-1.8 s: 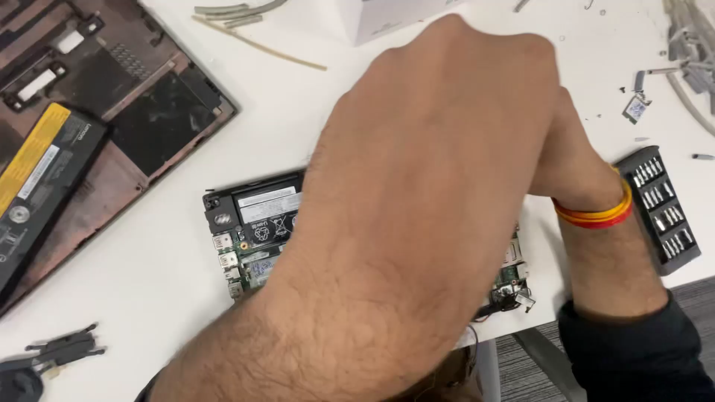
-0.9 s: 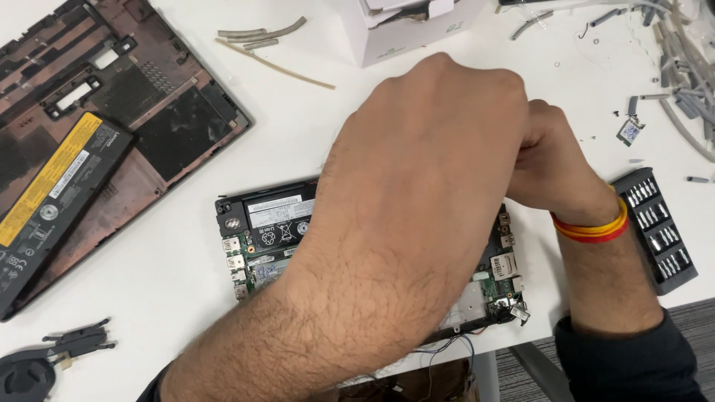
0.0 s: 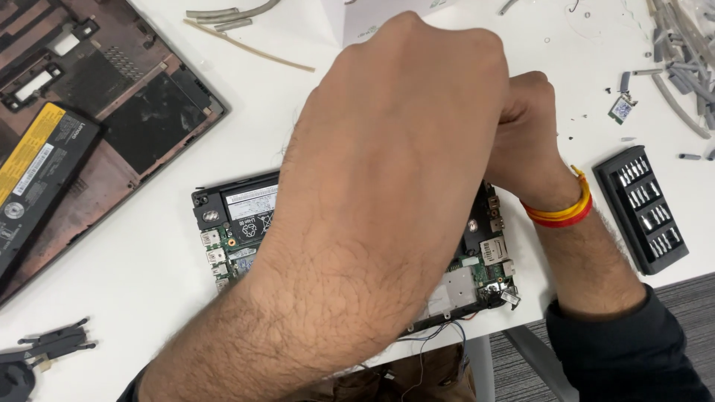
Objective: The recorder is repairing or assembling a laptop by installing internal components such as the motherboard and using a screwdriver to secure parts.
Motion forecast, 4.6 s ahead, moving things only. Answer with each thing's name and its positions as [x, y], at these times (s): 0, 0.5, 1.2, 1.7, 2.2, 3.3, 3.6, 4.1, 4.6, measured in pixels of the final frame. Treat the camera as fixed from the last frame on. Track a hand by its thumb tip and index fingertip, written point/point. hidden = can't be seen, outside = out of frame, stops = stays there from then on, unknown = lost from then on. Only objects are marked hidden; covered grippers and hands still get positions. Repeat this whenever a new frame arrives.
left hand: [451, 157]/[462, 118] [444, 145]/[434, 140] [411, 156]/[412, 118] [292, 173]/[288, 159] [294, 220]/[291, 209] [299, 229]/[297, 220] [295, 231]/[294, 223] [292, 235]/[291, 228] [317, 213]/[316, 205]
right hand: [429, 136]/[446, 134] [420, 141]/[438, 127] [405, 138]/[422, 133] [405, 160]/[413, 122] [414, 130]/[427, 126] [454, 112]/[458, 85] [472, 134]/[473, 114] [495, 164]/[493, 147] [498, 150]/[494, 131]

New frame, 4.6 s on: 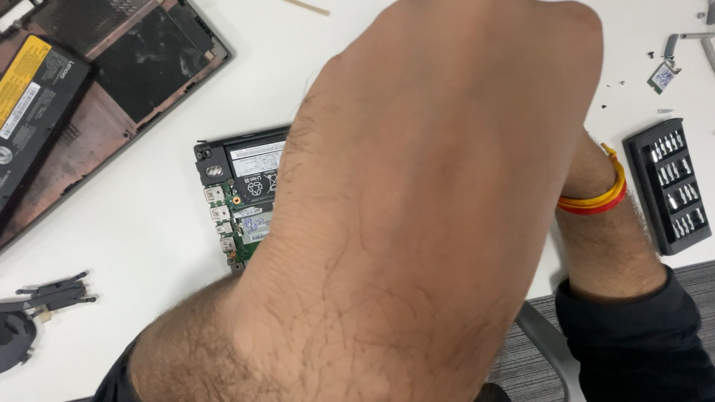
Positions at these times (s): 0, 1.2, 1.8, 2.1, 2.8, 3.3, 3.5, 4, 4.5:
silver precision screwdriver: hidden [599, 57] [660, 48] [618, 78] [598, 83] [583, 90] [582, 93] [570, 94] [564, 96]
left hand: [338, 190]/[337, 181] [458, 228]/[440, 222] [390, 266]/[390, 225] [446, 268]/[439, 222] [430, 234]/[418, 222] [401, 239]/[386, 179] [384, 236]/[373, 218] [358, 233]/[351, 202] [339, 261]/[341, 237]
right hand: [538, 129]/[535, 107] [572, 88]/[574, 65] [675, 33]/[666, 31] [619, 76]/[619, 57] [601, 75]/[596, 57] [585, 87]/[582, 68] [586, 88]/[581, 70] [569, 90]/[570, 71] [561, 93]/[562, 74]

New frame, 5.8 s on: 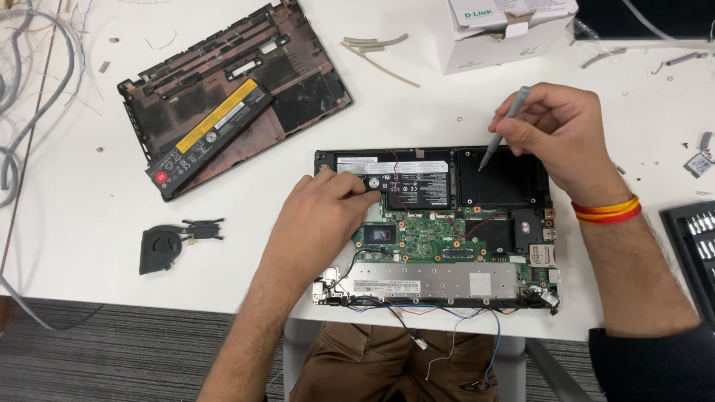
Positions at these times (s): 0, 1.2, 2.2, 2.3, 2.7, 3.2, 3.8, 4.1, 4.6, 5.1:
silver precision screwdriver: [504, 127] [497, 130] [323, 155] [322, 156] [322, 161] [332, 166] [336, 173] [340, 173] [347, 165] [347, 154]
left hand: [365, 210]/[372, 198] [342, 132]/[356, 132] [302, 126]/[359, 107] [301, 132]/[359, 107] [318, 142]/[365, 112] [313, 159]/[364, 123] [312, 164]/[360, 112] [307, 177]/[366, 118] [319, 173]/[369, 117] [321, 181]/[361, 107]
right hand: [502, 124]/[505, 119] [503, 123]/[501, 123] [336, 163]/[329, 132] [336, 163]/[328, 134] [330, 173]/[328, 145] [326, 175]/[329, 153] [319, 184]/[323, 165] [319, 174]/[321, 161] [319, 178]/[324, 160] [328, 173]/[323, 166]

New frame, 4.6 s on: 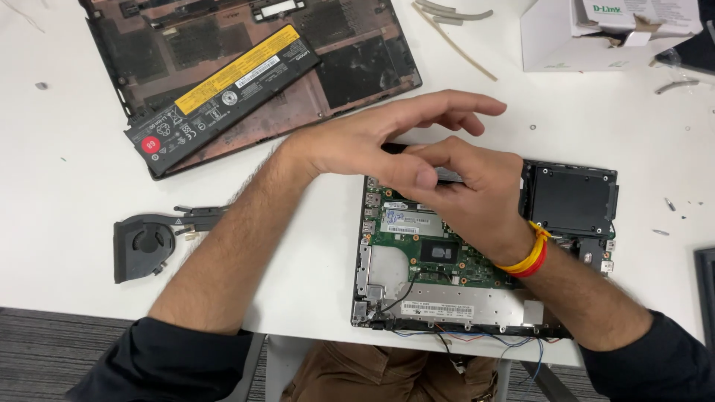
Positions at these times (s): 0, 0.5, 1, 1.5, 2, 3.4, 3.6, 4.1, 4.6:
silver precision screwdriver: [445, 174] [448, 159] [452, 143] [456, 125] [434, 146] [420, 133] [408, 133] [403, 123] [413, 96]
left hand: [431, 189]/[483, 113] [419, 195]/[471, 95] [417, 192]/[458, 85] [390, 74]/[455, 56] [409, 105]/[470, 58] [409, 136]/[426, 139] [402, 129]/[429, 124] [406, 124]/[421, 130] [342, 37]/[433, 19]
right hand: [396, 180]/[409, 158] [406, 174]/[399, 163] [401, 169]/[395, 153] [436, 133]/[446, 121] [416, 151]/[419, 138] [396, 156]/[394, 151] [388, 160]/[387, 136] [388, 159]/[397, 134] [428, 98]/[423, 116]

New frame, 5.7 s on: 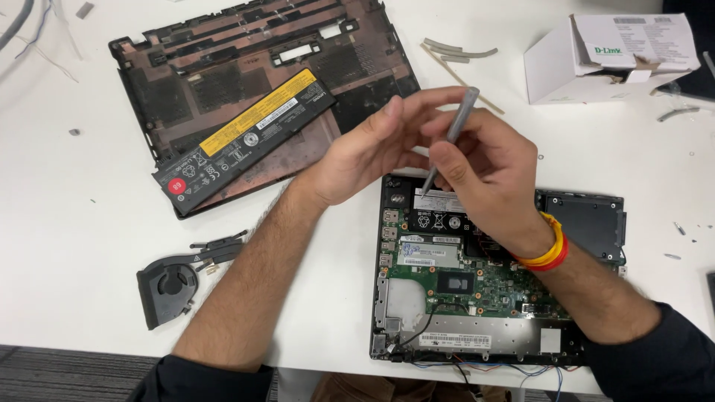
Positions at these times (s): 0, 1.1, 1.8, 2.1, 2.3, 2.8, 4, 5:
silver precision screwdriver: [450, 140] [411, 202] outside outside outside outside outside outside
left hand: [388, 103]/[457, 94] [381, 110]/[467, 133] [412, 89]/[482, 137] [436, 80]/[473, 124] [424, 86]/[448, 114] [402, 90]/[421, 95] [411, 96]/[433, 112] [425, 97]/[446, 118]
right hand: [436, 152]/[430, 139] [395, 222]/[405, 197] outside outside outside outside outside outside

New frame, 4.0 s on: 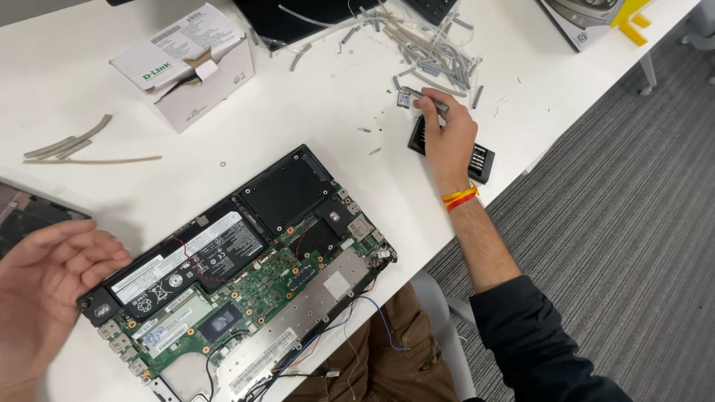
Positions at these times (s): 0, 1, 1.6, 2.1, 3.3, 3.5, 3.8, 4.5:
silver precision screwdriver: [426, 99] [430, 106] [434, 105] [430, 110] [440, 99] [441, 98] [436, 98] [433, 103]
left hand: [23, 243]/[88, 224] outside/[90, 227] outside/[84, 232] [183, 227]/[173, 211] [395, 100]/[389, 101] stops
right hand: [423, 99]/[425, 92] [430, 98]/[430, 98] [436, 97]/[434, 99] [437, 103]/[430, 106] [447, 90]/[435, 100] [448, 89]/[436, 98] [444, 89]/[431, 99] [440, 93]/[425, 101]

